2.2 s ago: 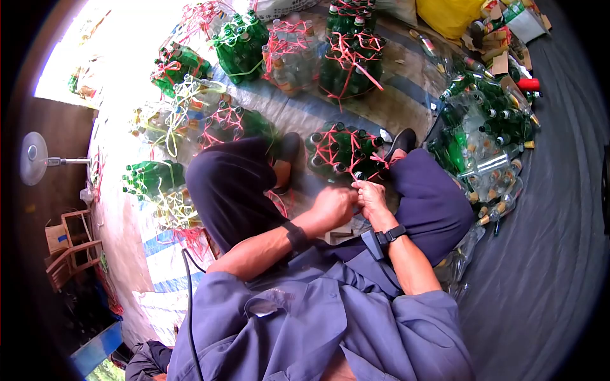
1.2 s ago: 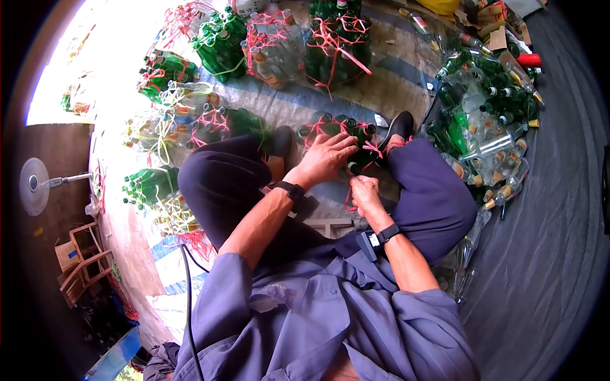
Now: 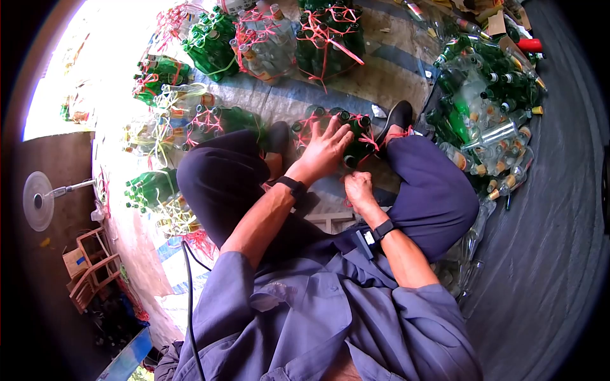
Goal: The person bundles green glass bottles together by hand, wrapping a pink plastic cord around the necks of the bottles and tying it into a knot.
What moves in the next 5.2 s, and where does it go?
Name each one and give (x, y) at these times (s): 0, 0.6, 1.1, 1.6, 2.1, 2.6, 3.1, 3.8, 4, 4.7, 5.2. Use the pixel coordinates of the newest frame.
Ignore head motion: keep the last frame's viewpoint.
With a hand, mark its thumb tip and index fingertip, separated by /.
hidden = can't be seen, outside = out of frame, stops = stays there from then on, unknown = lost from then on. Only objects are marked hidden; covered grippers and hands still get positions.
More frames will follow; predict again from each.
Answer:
pink plastic cord: (348, 171) (350, 166) (361, 156) (363, 157) (364, 156) (364, 153) (363, 150) (360, 155) (358, 156) (353, 153) (353, 150)
left hand: (340, 149)/(351, 130) (339, 149)/(350, 131) (341, 148)/(350, 131) (341, 150)/(352, 132) (352, 155)/(369, 139) (358, 155)/(373, 135) (356, 157)/(369, 138) (352, 148)/(351, 148) (354, 149)/(354, 149) (345, 139)/(346, 136) (344, 128)/(343, 126)
right hand: (345, 176)/(341, 180) (355, 170)/(356, 176) (368, 155)/(372, 160) (366, 155)/(366, 156) (360, 154)/(362, 156) (357, 153)/(360, 142) (357, 156)/(359, 150) (359, 153)/(360, 157) (358, 151)/(358, 156) (360, 153)/(361, 159) (363, 157)/(360, 160)

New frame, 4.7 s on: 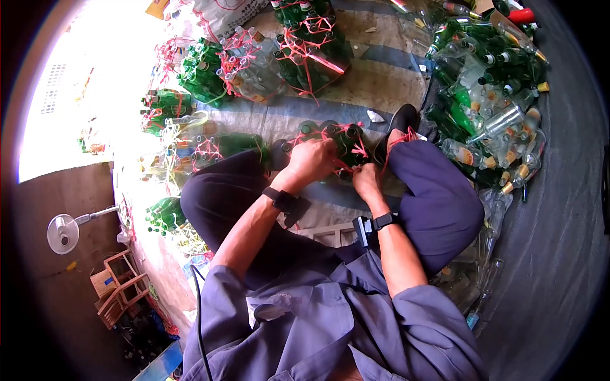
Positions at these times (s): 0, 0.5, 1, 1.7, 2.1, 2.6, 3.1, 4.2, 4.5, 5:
pink plastic cord: (344, 166) (344, 163) (348, 167) (359, 170) (363, 167) (363, 169) (363, 170) (368, 150) (363, 148) (360, 143)
left hand: (331, 154)/(331, 151) (329, 143)/(328, 142) (326, 143)/(334, 140) (353, 173)/(348, 142) (352, 165)/(343, 139) (349, 163)/(343, 142) (347, 162)/(343, 145) (346, 163)/(346, 145) (349, 162)/(353, 147) (348, 158)/(354, 146)
right hand: (354, 163)/(357, 169) (356, 169)/(355, 171) (359, 165)/(360, 171) (362, 168)/(365, 178) (363, 167)/(364, 176) (367, 168)/(371, 175) (366, 168)/(371, 171) (367, 142)/(369, 147) (364, 142)/(368, 144) (363, 143)/(365, 140)

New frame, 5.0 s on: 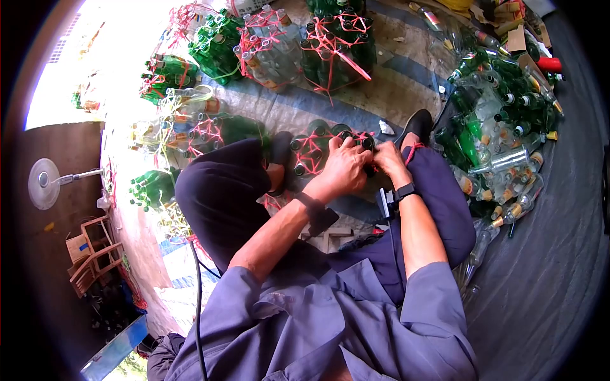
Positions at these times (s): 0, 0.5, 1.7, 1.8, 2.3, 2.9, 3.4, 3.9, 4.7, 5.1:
pink plastic cord: (372, 155) (370, 158) (357, 162) (356, 161) (356, 157) (365, 156) (373, 148) (377, 152) (351, 142) (357, 141)
left hand: (359, 169)/(368, 158) (356, 165)/(360, 158) (342, 166)/(337, 161) (341, 165)/(335, 160) (336, 154)/(335, 150) (347, 165)/(348, 153) (360, 178)/(373, 161) (359, 177)/(368, 164) stops
right hand: (372, 154)/(374, 151) (374, 153)/(375, 151) (368, 152)/(373, 153) (368, 151)/(373, 152) (371, 152)/(373, 153) (382, 144)/(381, 145) (380, 141)/(383, 144) (386, 143)/(392, 146) (358, 132)/(356, 134) (358, 130)/(358, 130)

